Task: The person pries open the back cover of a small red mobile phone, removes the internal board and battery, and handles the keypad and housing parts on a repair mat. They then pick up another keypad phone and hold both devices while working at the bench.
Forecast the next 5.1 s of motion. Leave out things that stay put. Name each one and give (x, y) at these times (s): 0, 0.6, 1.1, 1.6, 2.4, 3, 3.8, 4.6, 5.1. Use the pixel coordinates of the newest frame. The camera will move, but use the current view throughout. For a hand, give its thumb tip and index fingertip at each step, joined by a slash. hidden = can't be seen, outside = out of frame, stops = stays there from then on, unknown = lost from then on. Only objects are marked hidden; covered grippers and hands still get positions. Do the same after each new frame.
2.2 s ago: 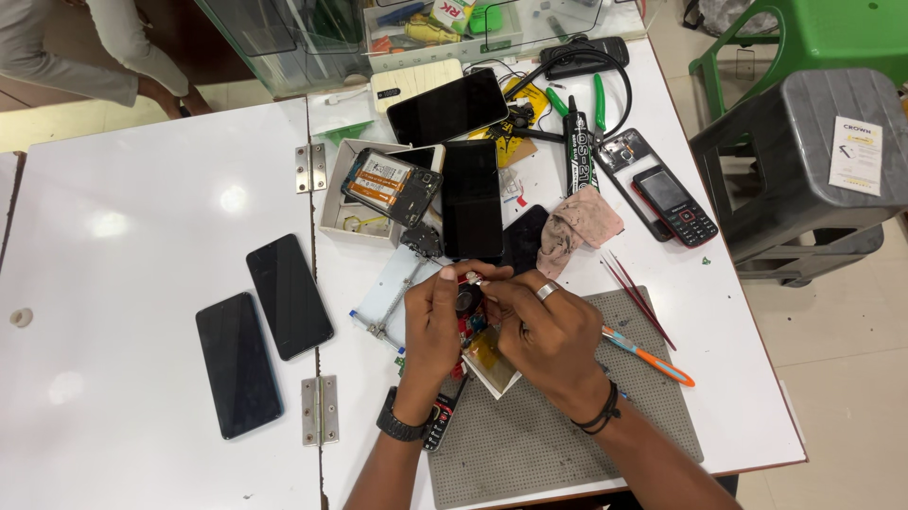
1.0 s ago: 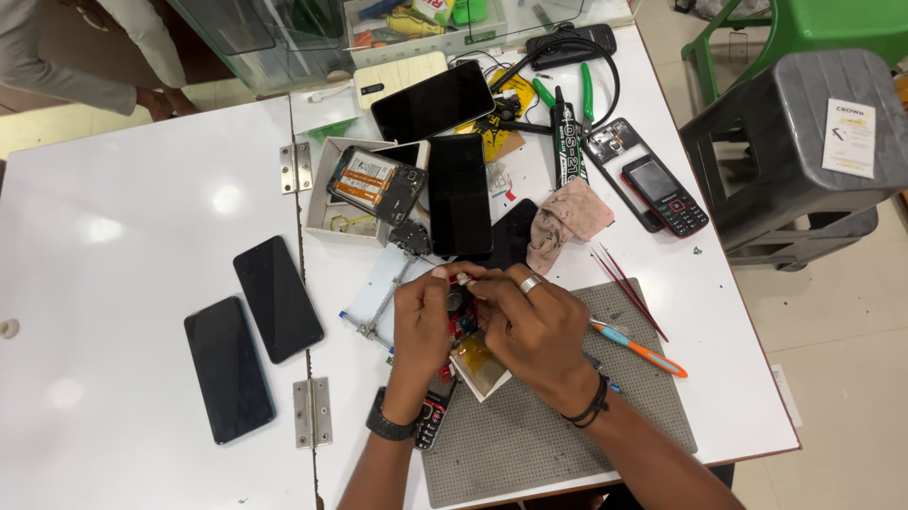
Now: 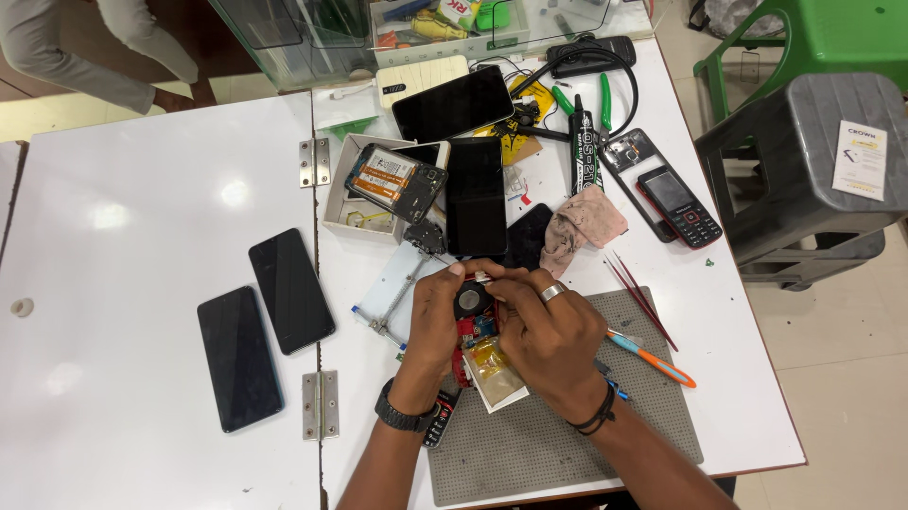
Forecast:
phone circuit board with attached screen: (491, 364) (495, 370) (495, 357) (493, 358) (501, 356) (493, 360) (502, 351) (503, 342) (504, 337)
small white LED part with wires: (481, 276) (484, 282) (482, 275) (484, 272) (493, 259) (507, 270) (522, 287) (519, 291) (511, 297)
left hand: (456, 262)/(499, 274) (458, 265)/(502, 267) (463, 261)/(501, 263) (460, 261)/(502, 265) (461, 257)/(503, 260) (464, 268)/(501, 268) (504, 297)/(494, 277) (505, 301)/(495, 283) (497, 298)/(488, 284)
right hand: (522, 307)/(500, 287) (517, 277)/(500, 267) (511, 285)/(503, 277) (525, 290)/(500, 265) (520, 259)/(508, 242) (513, 275)/(503, 259) (523, 296)/(525, 282) (518, 303)/(521, 285) (517, 301)/(523, 284)

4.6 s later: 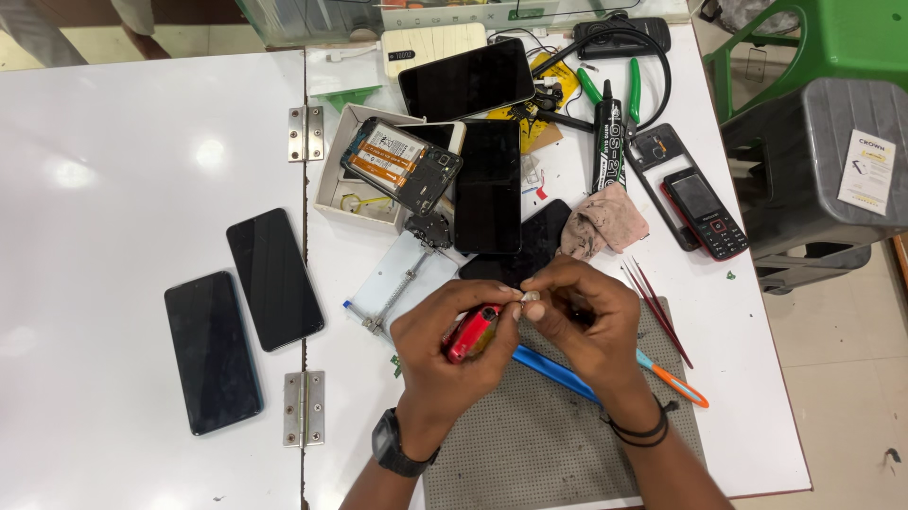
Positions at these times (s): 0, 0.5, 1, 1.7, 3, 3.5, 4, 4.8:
red phone back housing with speaker: (471, 333) (468, 326) (449, 322) (460, 320) (464, 324) (475, 322) (484, 330) (506, 351)
phone circuit board with attached screen: (509, 351) (511, 345) (496, 346) (485, 350) (531, 320) (533, 327) (512, 310) (524, 306)
small white LED part with wires: (529, 296) (520, 301) (521, 328) hidden (594, 335) (606, 343) hidden hidden
left hand: (515, 307)/(506, 287) (504, 302)/(496, 286) (445, 271)/(465, 259) (476, 298)/(489, 274) (406, 256)/(467, 248) (439, 250)/(478, 247) (540, 317)/(534, 275) (520, 301)/(525, 283)
right hand: (526, 308)/(530, 288) (525, 306)/(532, 287) (525, 324)/(529, 323) (494, 334)/(495, 330) (578, 298)/(567, 315) (585, 308)/(574, 327) (552, 294)/(539, 314) (556, 298)/(557, 326)

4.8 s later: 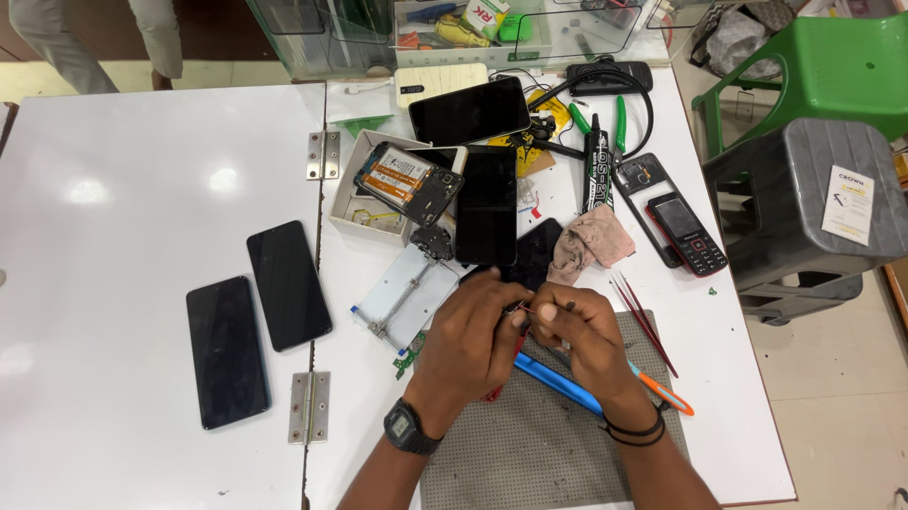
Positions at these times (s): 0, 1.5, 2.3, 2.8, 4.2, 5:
phone circuit board with attached screen: (519, 316) (515, 325) (510, 332) (464, 318) (474, 318) (457, 290)
left hand: (515, 309)/(520, 293) (537, 318)/(511, 320) (540, 315)/(514, 325) (411, 270)/(475, 285) (428, 275)/(487, 283) (387, 255)/(456, 257)
right hand: (549, 309)/(551, 336) (564, 331)/(551, 351) (569, 326)/(555, 345) (582, 301)/(569, 322) (587, 239)/(595, 224) (484, 312)/(482, 264)

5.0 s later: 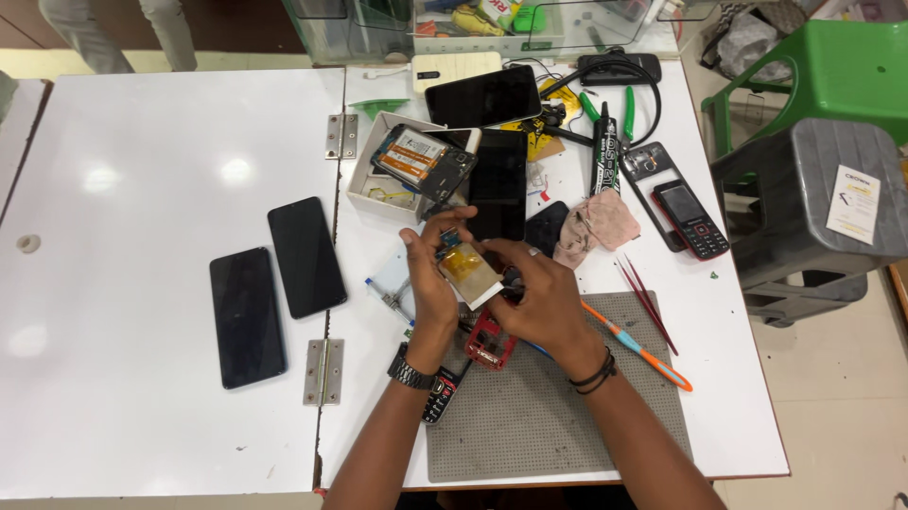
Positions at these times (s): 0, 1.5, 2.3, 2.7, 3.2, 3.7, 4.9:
red phone back housing with speaker: (494, 331) (463, 254) (460, 254) (461, 254) (464, 255) (466, 254) (482, 253)
phone circuit board with attached screen: (467, 269) (603, 247) (548, 280) (537, 278) (534, 275) (553, 276) (513, 302)
left hand: (400, 233)/(466, 238) (499, 243)/(474, 216) (407, 238)/(467, 203) (406, 239)/(466, 205) (410, 238)/(474, 214) (423, 227)/(481, 218) (449, 232)/(498, 219)
right hand: (492, 292)/(491, 245) (591, 235)/(594, 231) (534, 261)/(550, 236) (551, 268)/(545, 241) (537, 259)/(542, 241) (550, 250)/(548, 248) (491, 309)/(484, 253)

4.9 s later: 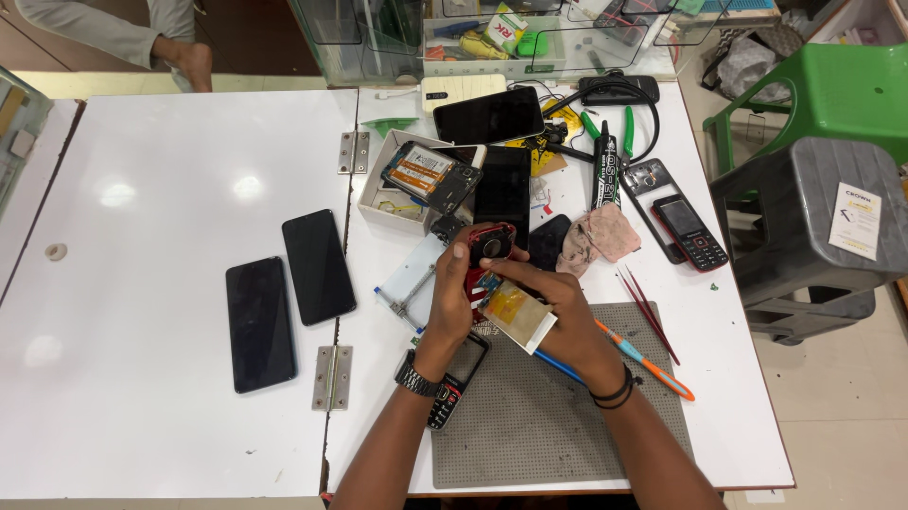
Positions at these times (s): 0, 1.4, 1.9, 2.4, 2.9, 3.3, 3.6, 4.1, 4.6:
red phone back housing with speaker: (487, 262) (482, 270) (466, 264) (470, 268) (470, 272) (474, 272) (471, 267) (491, 278) (493, 279)
phone circuit board with attached screen: (516, 312) (526, 287) (509, 313) (497, 305) (499, 310) (502, 315) (500, 311) (551, 290) (520, 306)
left hand: (455, 242)/(503, 231) (447, 241)/(492, 239) (426, 237)/(472, 232) (436, 247)/(478, 232) (436, 257)/(480, 236) (458, 262)/(487, 243) (450, 251)/(480, 239) (458, 243)/(501, 265) (469, 243)/(508, 253)
right hand: (495, 318)/(489, 264) (519, 285)/(529, 255) (518, 298)/(512, 282) (508, 294)/(511, 283) (513, 298)/(508, 287) (515, 299)/(513, 294) (514, 294)/(512, 289) (556, 269)/(547, 256) (527, 279)/(518, 275)

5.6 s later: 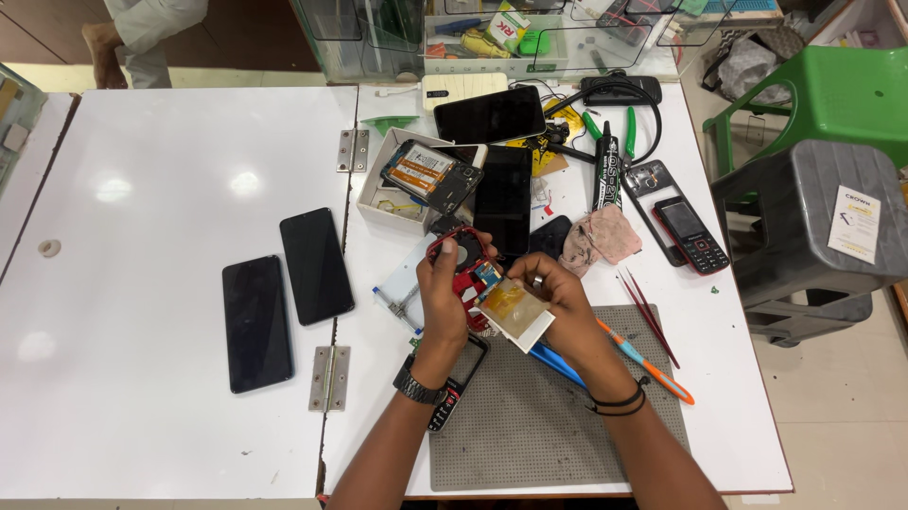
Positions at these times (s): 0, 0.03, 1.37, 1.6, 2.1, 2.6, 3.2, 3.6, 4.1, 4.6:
red phone back housing with speaker: (465, 275) (466, 275) (473, 270) (475, 274) (483, 271) (469, 268) (467, 264) (464, 270) (463, 266) (475, 269)
phone circuit board with attached screen: (512, 307) (513, 307) (515, 306) (517, 311) (527, 303) (471, 270) (460, 277) (459, 276) (470, 279) (485, 278)
left hand: (446, 240)/(481, 240) (447, 241)/(482, 240) (495, 317)/(459, 227) (521, 363)/(448, 224) (546, 336)/(476, 225) (464, 249)/(443, 210) (467, 250)/(469, 237) (482, 254)/(469, 244) (424, 261)/(473, 243) (445, 263)/(486, 242)
right hand: (510, 299)/(511, 279) (510, 299)/(511, 279) (505, 306)/(517, 279) (503, 307)/(513, 280) (513, 301)/(522, 275) (505, 278)/(512, 272) (490, 296)/(503, 289) (481, 311)/(508, 291) (485, 303)/(510, 293) (498, 284)/(508, 287)

